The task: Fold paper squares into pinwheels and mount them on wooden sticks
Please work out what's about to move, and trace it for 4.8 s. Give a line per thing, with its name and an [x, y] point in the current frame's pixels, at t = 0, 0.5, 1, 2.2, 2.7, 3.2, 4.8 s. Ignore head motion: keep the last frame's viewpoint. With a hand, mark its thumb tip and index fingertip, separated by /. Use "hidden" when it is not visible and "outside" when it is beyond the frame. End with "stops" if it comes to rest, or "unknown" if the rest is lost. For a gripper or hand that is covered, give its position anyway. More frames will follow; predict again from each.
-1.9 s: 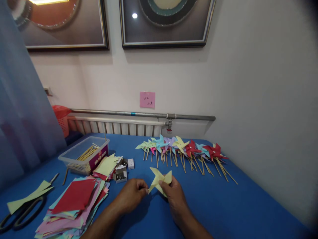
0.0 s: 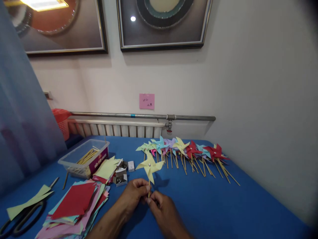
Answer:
pale yellow paper pinwheel: [150, 165] [151, 167] [151, 166] [153, 166] [152, 165] [150, 166] [149, 148]
wooden stick: [149, 187] [150, 186] [150, 188] [151, 186] [150, 186] [150, 186] [146, 158]
left hand: [153, 187]/[149, 190] [153, 187]/[150, 191] [153, 188]/[149, 190] [155, 191]/[150, 195] [155, 190]/[148, 194] [155, 190]/[148, 195] [144, 165]/[147, 166]
right hand: [148, 198]/[148, 207] [148, 199]/[149, 207] [148, 200]/[149, 208] [148, 200]/[151, 207] [148, 201]/[150, 206] [149, 200]/[151, 203] [146, 196]/[144, 199]

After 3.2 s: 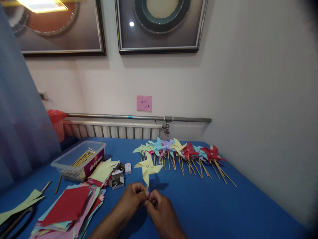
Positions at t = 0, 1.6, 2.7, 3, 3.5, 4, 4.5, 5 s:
pale yellow paper pinwheel: [148, 167] [147, 149] stops
wooden stick: [147, 188] [143, 160] stops
left hand: [153, 192]/[145, 197] [142, 167]/[144, 168] [144, 160]/[144, 162] [144, 174]/[145, 177] [146, 193]/[149, 194] [141, 190]/[141, 191] [105, 180]/[105, 185] [79, 201]/[71, 198]
right hand: [146, 202]/[148, 206] [143, 199]/[141, 202] [143, 198]/[140, 202] [144, 196]/[142, 201] [146, 190]/[143, 201] [146, 191]/[150, 205] stops

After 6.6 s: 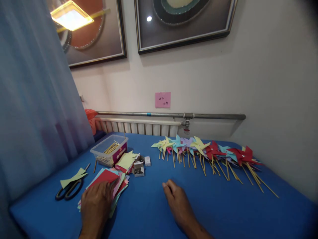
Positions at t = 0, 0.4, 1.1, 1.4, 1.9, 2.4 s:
red paper square: [104, 180] [105, 180] [106, 180] [106, 180] [122, 158] [159, 174]
left hand: [108, 184]/[108, 187] [104, 184]/[105, 186] [111, 183]/[109, 186] [104, 186]/[106, 186] [118, 160]/[119, 158] [155, 171]/[159, 173]

